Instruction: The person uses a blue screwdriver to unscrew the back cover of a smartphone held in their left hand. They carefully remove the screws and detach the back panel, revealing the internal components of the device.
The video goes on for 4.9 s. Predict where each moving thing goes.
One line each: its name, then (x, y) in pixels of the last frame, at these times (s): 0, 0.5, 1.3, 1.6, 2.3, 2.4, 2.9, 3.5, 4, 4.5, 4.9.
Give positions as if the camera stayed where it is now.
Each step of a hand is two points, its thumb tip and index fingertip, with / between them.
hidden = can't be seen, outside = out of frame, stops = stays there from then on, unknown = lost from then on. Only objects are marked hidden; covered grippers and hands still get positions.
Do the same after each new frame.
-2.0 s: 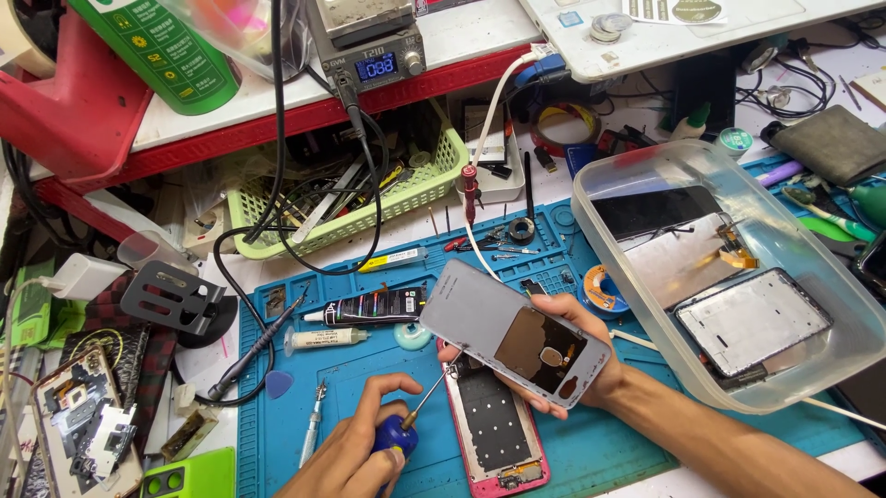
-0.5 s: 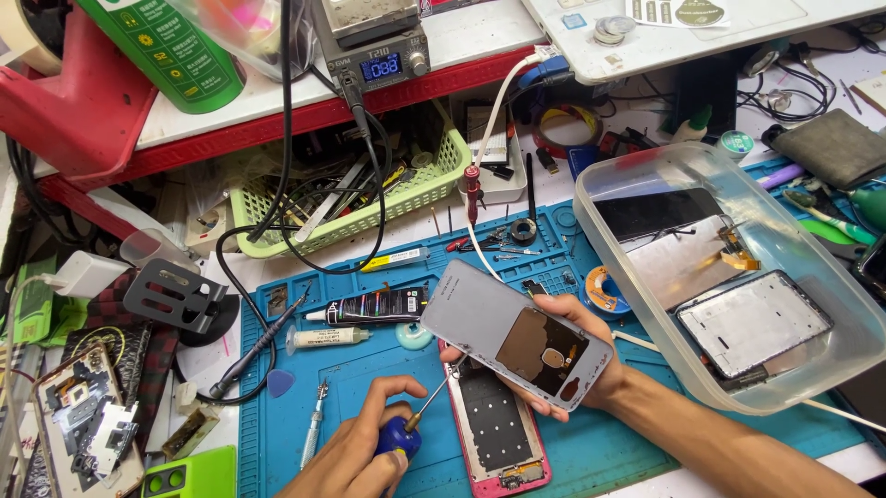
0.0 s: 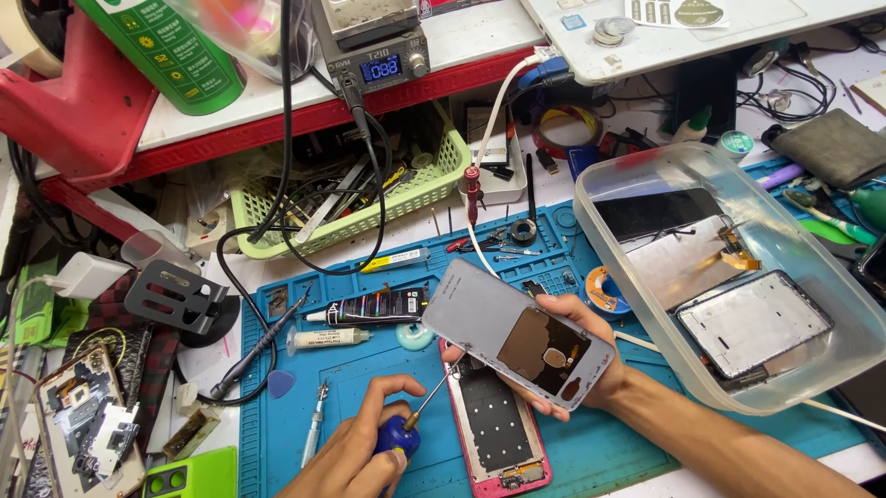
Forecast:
gray phone back cover: (518, 335) (518, 334) (517, 333) (518, 333) (520, 332) (520, 332) (519, 334) (528, 333) (538, 338) (544, 361) (546, 359)
right hand: (538, 301)/(463, 341) (539, 299)/(460, 324) (537, 300)/(458, 321) (538, 302)/(463, 322) (541, 301)/(462, 320) (540, 302)/(463, 320) (545, 302)/(471, 324) (544, 308)/(468, 316) (546, 300)/(468, 315) (541, 322)/(444, 314) (542, 323)/(447, 315)

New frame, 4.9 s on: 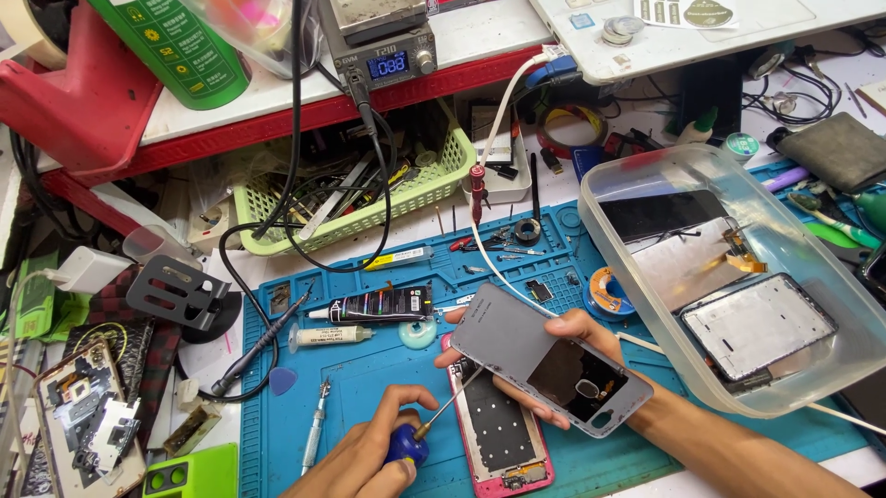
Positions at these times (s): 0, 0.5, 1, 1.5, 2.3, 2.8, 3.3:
blue-handled screwdriver: (415, 437) (407, 429) (406, 431) (401, 423) stops
left hand: (418, 456)/(437, 414) (405, 448)/(430, 407) (405, 447)/(428, 405) (398, 444)/(424, 396) (397, 437)/(422, 386) (397, 435)/(421, 383) (401, 444)/(425, 395)
right hand: (548, 323)/(451, 314) (549, 331)/(455, 315) (536, 350)/(449, 327) (535, 349)/(468, 324) (542, 334)/(455, 315) (542, 324)/(458, 310) (543, 321)/(457, 310)

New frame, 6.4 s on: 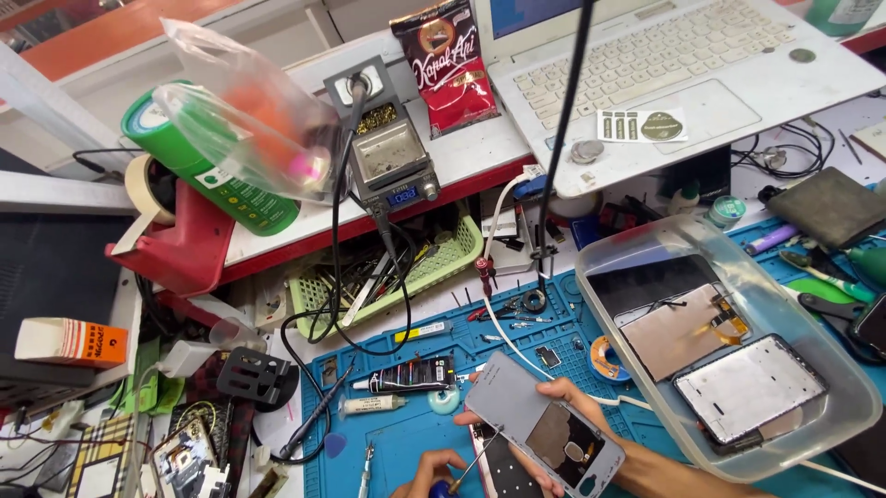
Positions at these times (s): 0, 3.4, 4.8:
blue-handled screwdriver: (448, 490) hidden (417, 480)
right hand: (538, 384)/(466, 418) (535, 379)/(465, 391) (536, 387)/(471, 422)

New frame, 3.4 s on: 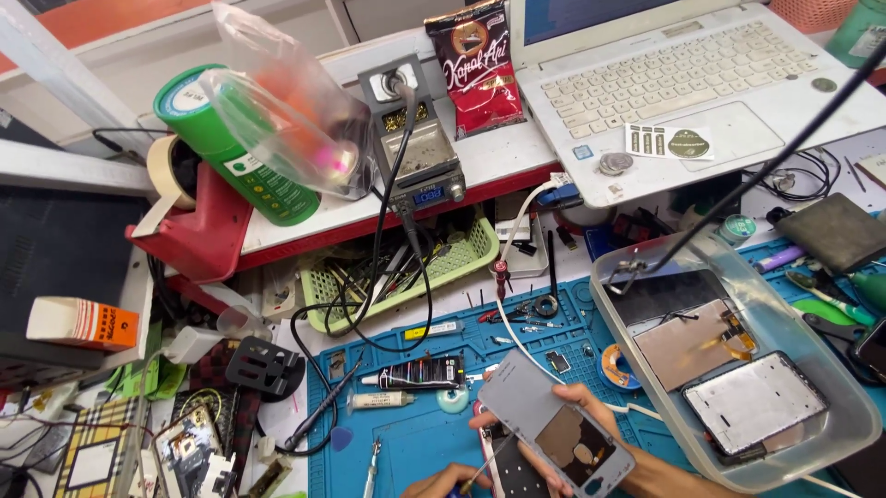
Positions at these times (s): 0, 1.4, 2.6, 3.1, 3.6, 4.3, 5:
gray phone back cover: (555, 426) (556, 436) (536, 447) (556, 393) stops
blue-handled screwdriver: hidden (431, 478) (439, 480) outside stops
right hand: (553, 384)/(480, 393) (551, 392)/(484, 424) (513, 491)/(489, 438) (525, 398)/(506, 380) (532, 381)/(508, 380) stops

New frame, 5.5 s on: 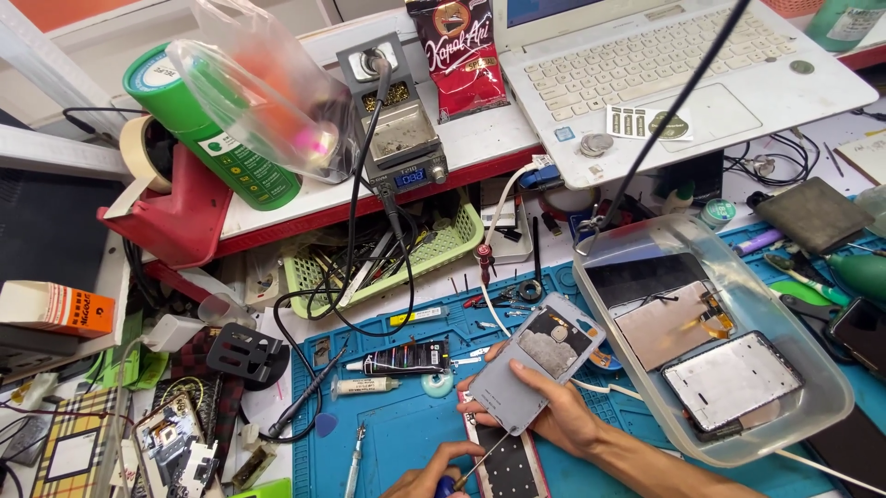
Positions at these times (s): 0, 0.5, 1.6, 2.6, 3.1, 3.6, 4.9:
gray phone back cover: (537, 364) (538, 362) (538, 365) (536, 365) (536, 363) (534, 361) (527, 385)
blue-handled screwdriver: (454, 486) (455, 485) (452, 482) (443, 474) hidden hidden (433, 465)
left hand: (477, 490)/(480, 445) (478, 488)/(479, 442) (479, 485)/(475, 441) (468, 473)/(466, 432) unknown
right hand: (512, 360)/(485, 357) (510, 359)/(486, 354) (511, 362)/(482, 359) (512, 362)/(485, 368) (513, 356)/(487, 365) (509, 355)/(484, 365) (507, 381)/(494, 381)

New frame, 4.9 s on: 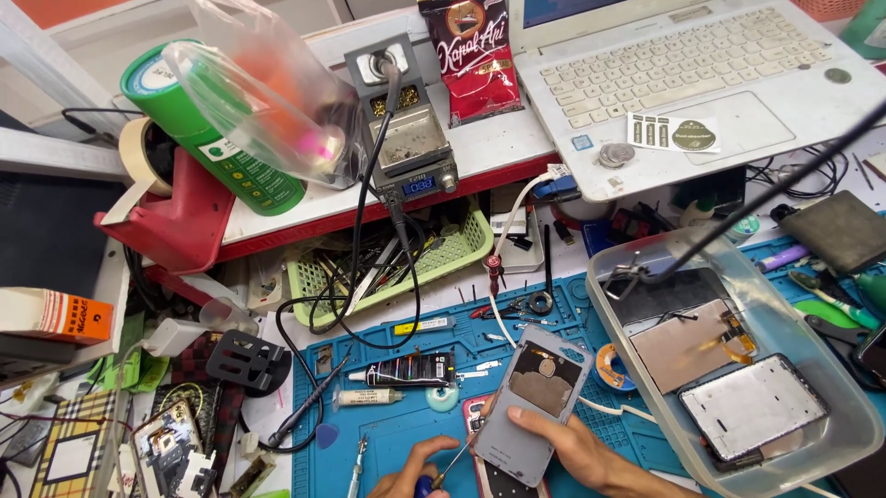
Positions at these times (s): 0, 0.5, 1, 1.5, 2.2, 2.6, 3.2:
gray phone back cover: (533, 405) (517, 422) (507, 441) (508, 446) (542, 394) stops
blue-handled screwdriver: (433, 484) (436, 479) (423, 480) (419, 476) outside stops
left hand: (460, 484)/(452, 440) (462, 485)/(455, 442) (448, 474)/(443, 433) (440, 477)/(441, 432) outside/(470, 462) unknown
right hand: (512, 402)/(499, 399) (499, 431)/(486, 411) outside/(494, 466) outside/(492, 466) (516, 396)/(496, 419) (518, 394)/(497, 426) (519, 390)/(495, 407)

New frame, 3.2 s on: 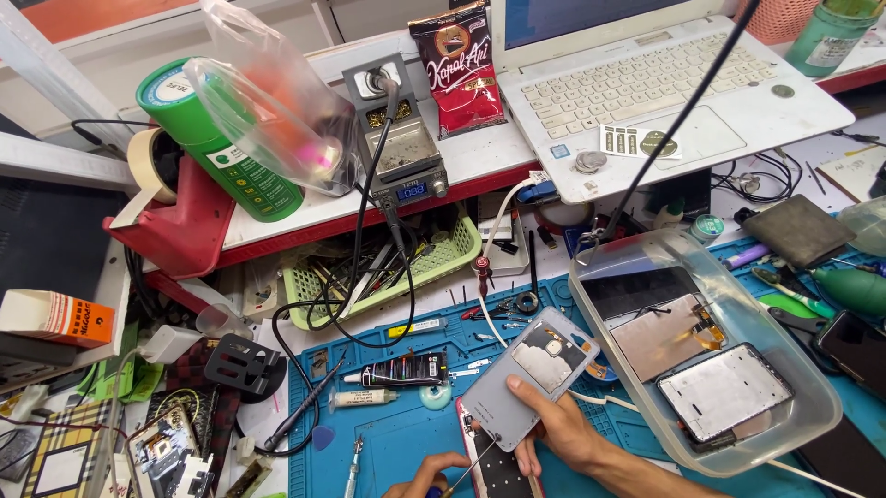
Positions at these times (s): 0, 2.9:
gray phone back cover: (530, 379) (554, 408)
left hand: outside/(469, 459) (416, 455)/(408, 423)
right hand: (510, 378)/(488, 398) (514, 406)/(495, 406)

